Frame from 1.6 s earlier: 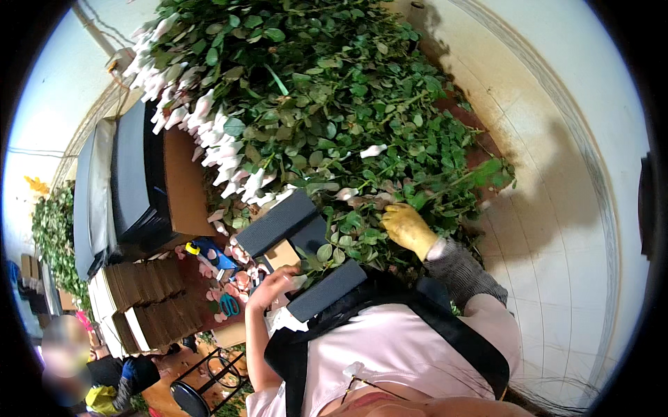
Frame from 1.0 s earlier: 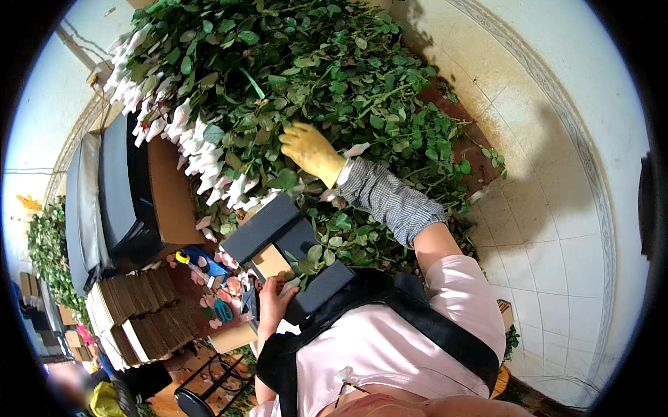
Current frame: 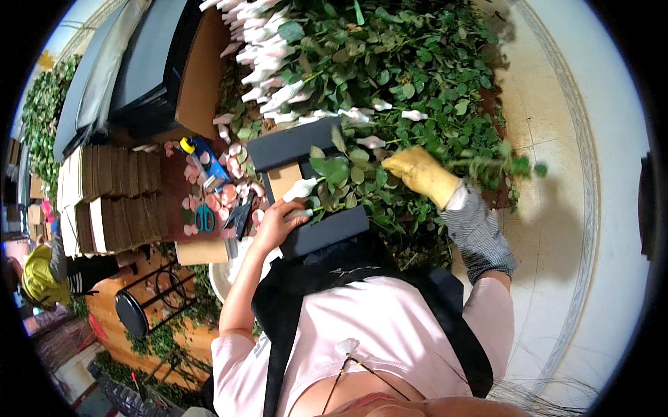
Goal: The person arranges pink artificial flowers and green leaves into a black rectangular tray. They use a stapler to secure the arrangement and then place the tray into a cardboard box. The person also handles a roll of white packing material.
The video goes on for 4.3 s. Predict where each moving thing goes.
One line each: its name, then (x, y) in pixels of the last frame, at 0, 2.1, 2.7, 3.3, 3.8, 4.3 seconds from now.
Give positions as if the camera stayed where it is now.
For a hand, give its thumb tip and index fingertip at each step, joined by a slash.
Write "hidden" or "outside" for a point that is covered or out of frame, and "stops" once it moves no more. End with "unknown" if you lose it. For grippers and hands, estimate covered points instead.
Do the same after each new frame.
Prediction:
pink rose with leafy stem: hidden hidden hidden (318, 68) (331, 182) (296, 190)
white mesh bud sleeve: hidden hidden hidden (240, 108) (293, 184) (292, 189)
left hand: (306, 220)/(299, 208) (303, 222)/(298, 195) (305, 221)/(299, 194) (306, 220)/(298, 193) (299, 211)/(296, 194) (296, 210)/(293, 188)
right hand: (394, 167)/(388, 166) (379, 59)/(376, 41) (354, 38)/(350, 21) (405, 70)/(388, 62) (390, 186)/(386, 185) (377, 32)/(374, 17)

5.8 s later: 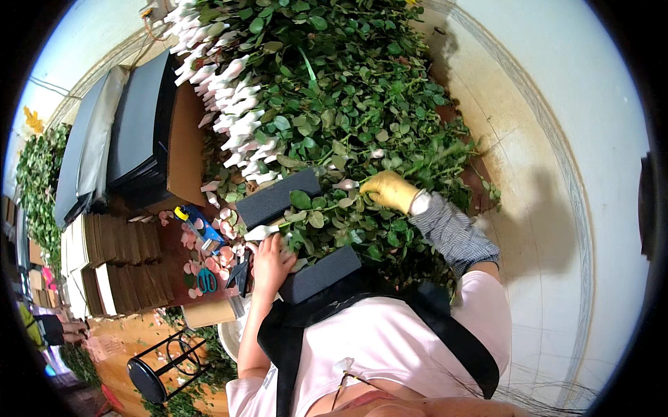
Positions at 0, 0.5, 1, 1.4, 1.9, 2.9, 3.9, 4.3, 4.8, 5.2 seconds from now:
pink rose with leafy stem: (318, 212) (312, 223) (292, 225) (274, 227) stops
pink rose with leafy stem: hidden hidden (306, 149) (304, 190) (278, 221) stops
white mesh bud sleeve: (293, 265) (293, 265) (293, 265) (293, 265) (293, 265) (244, 274) hidden hidden hidden hidden
white mesh bud sleeve: (281, 240) (281, 240) (281, 240) (281, 240) (281, 240) (281, 240) (278, 239) (259, 280) hidden hidden
white mesh bud sleeve: (261, 232) (275, 227) (274, 229) (274, 230) hidden hidden hidden hidden (267, 228) (221, 247)
white mesh bud sleeve: hidden hidden hidden (257, 210) (269, 223) stops
left hand: (292, 255)/(278, 234) (293, 254)/(280, 232) (294, 257)/(275, 236) (299, 256)/(280, 233) (293, 256)/(281, 235) (240, 266)/(242, 268) (276, 241)/(274, 247) (251, 258)/(253, 256) (272, 229)/(263, 238) (216, 257)/(221, 259)
right hand: (373, 192)/(360, 190) (372, 211)/(365, 203) (349, 128)/(338, 126) (379, 167)/(368, 163) (368, 211)/(356, 198) (306, 259)/(306, 254) (302, 230)/(304, 232) (310, 231)/(304, 220) (300, 225)/(303, 226) (300, 223)/(307, 224)

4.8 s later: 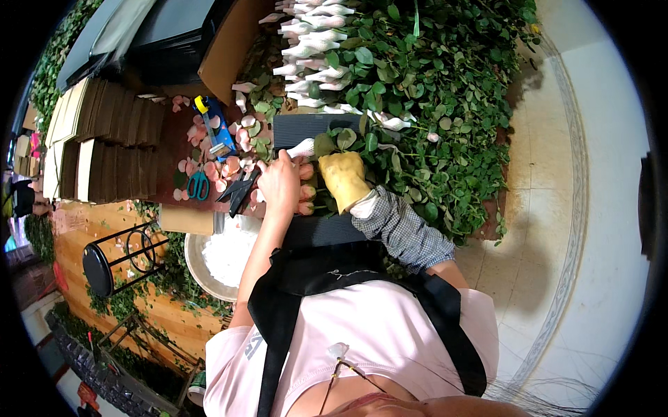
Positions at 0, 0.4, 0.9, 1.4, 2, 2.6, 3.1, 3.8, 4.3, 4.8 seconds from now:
white mesh bud sleeve: (292, 154) (234, 155) (284, 192) hidden hidden hidden hidden hidden hidden hidden
white mesh bud sleeve: (303, 148) (303, 148) (286, 156) hidden hidden hidden hidden hidden hidden hidden
left hand: (298, 158)/(283, 164) (225, 165)/(229, 169) (267, 161)/(262, 163) (310, 350)/(351, 345) (335, 404)/(363, 412) (327, 388)/(342, 398) (294, 175)/(290, 170) (289, 188)/(287, 184) (303, 175)/(301, 166) (267, 179)/(260, 171)
right hand: (327, 166)/(329, 169) (327, 164)/(334, 168) (328, 159)/(332, 159) (323, 161)/(333, 160) (324, 162)/(333, 160) (323, 163)/(333, 163) (321, 166)/(331, 168) (315, 178)/(322, 172) stops

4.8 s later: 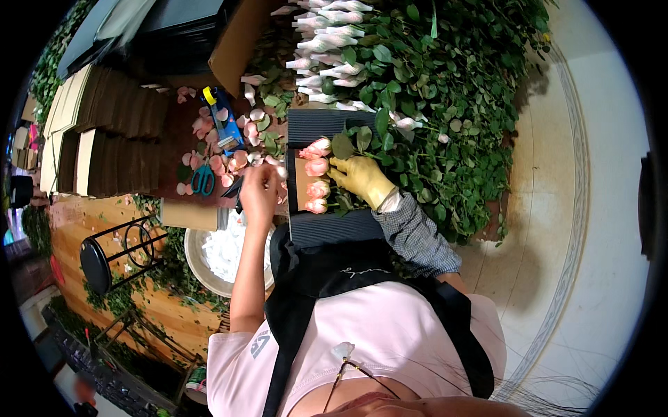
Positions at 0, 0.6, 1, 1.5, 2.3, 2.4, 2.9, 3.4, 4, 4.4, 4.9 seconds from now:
pink rose with leafy stem: (320, 147) (323, 146) (332, 154) (347, 164) (364, 184) (364, 191) (362, 202) (363, 201) (361, 208) stops
left hand: (277, 175)/(269, 167) (309, 165)/(302, 152) (328, 166)/(322, 149) (337, 182)/(330, 165) (357, 195)/(350, 182) (357, 203)/(349, 190) (348, 221)/(343, 206) (348, 219)/(354, 195) (351, 225)/(356, 203) (348, 223)/(349, 205) (351, 225)/(352, 208)
right hand: (329, 173)/(330, 164) (336, 152)/(336, 135) (347, 160)/(337, 141) (359, 169)/(351, 145) (366, 195)/(362, 173) (367, 201)/(361, 179) (369, 210)/(359, 191) (371, 209)/(361, 191) (366, 218)/(352, 201) stops

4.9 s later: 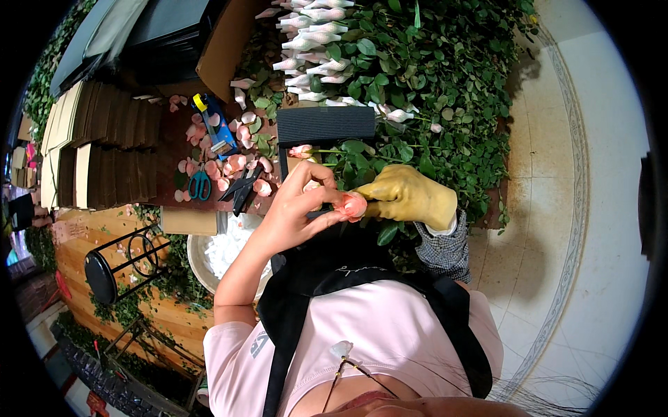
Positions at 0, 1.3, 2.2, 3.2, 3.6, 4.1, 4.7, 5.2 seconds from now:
pink rose with leafy stem: (353, 205) (344, 193) (337, 198) (330, 181) (318, 155) (308, 150) stops
left hand: (344, 221)/(343, 203) (327, 204)/(324, 191) (313, 198)/(323, 187) (313, 192)/(311, 185) (255, 167)/(250, 170) (288, 184)/(286, 182) (287, 187)/(286, 182) (312, 203)/(311, 186)
right hand: (362, 214)/(347, 199) (362, 197)/(350, 181) (356, 201)/(351, 187) (349, 186)/(346, 170) (336, 164)/(340, 153) (329, 194)/(327, 182) (316, 202)/(323, 189) (320, 176)/(324, 173)

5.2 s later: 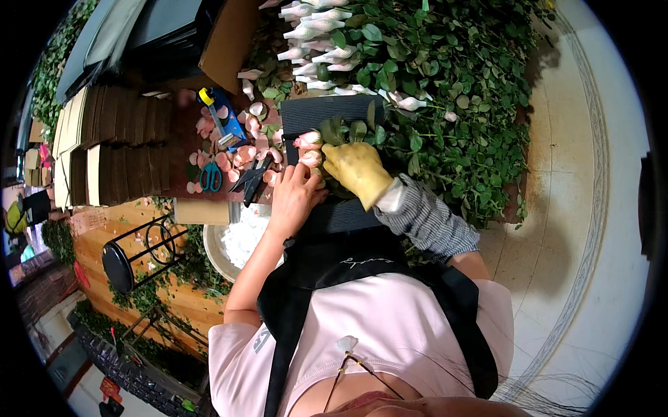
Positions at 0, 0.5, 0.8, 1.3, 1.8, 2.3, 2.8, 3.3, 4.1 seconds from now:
left hand: (320, 195)/(319, 178) (323, 190)/(317, 179) (307, 175)/(297, 164) (317, 161)/(304, 145) (307, 159)/(299, 158) (333, 171)/(317, 138) (336, 170)/(320, 135) unknown
right hand: (328, 167)/(332, 164) (333, 159)/(333, 154) (326, 169)/(337, 164) (333, 153)/(324, 138) (322, 154)/(312, 141) (404, 167)/(403, 140) (414, 162)/(412, 145) (410, 167)/(409, 154) (326, 172)/(332, 169)

